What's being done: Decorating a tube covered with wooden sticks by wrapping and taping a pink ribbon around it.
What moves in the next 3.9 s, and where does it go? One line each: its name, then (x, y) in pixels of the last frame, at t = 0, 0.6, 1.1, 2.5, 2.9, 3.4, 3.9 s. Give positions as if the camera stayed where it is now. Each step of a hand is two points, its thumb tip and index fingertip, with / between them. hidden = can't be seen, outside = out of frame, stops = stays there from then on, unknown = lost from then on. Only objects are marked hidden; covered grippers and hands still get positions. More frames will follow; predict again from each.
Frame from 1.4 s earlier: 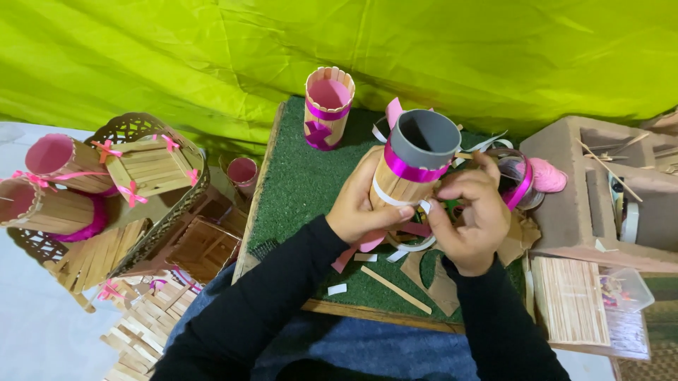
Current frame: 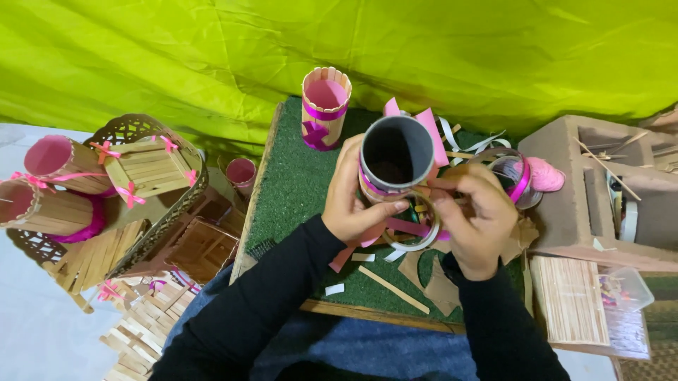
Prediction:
grey tube covered with wooden sticks: (394, 169) (404, 175) (413, 181) (412, 210) (426, 241) (424, 206) (376, 142)
white tape backing strip: (415, 189) hidden hidden (378, 211) (497, 176) (525, 219) (556, 248)
left hand: (407, 202)/(382, 139) (415, 208)/(391, 144) (418, 211)/(399, 148) (375, 221)/(421, 193) (403, 252)/(416, 231) (403, 219)/(410, 200) (353, 158)/(383, 132)
right hand: (437, 187)/(436, 183) (415, 195)/(427, 187) (419, 188)/(426, 186) (493, 162)/(489, 169) (530, 166)/(529, 167) outside/(670, 233) (629, 196)/(629, 198)

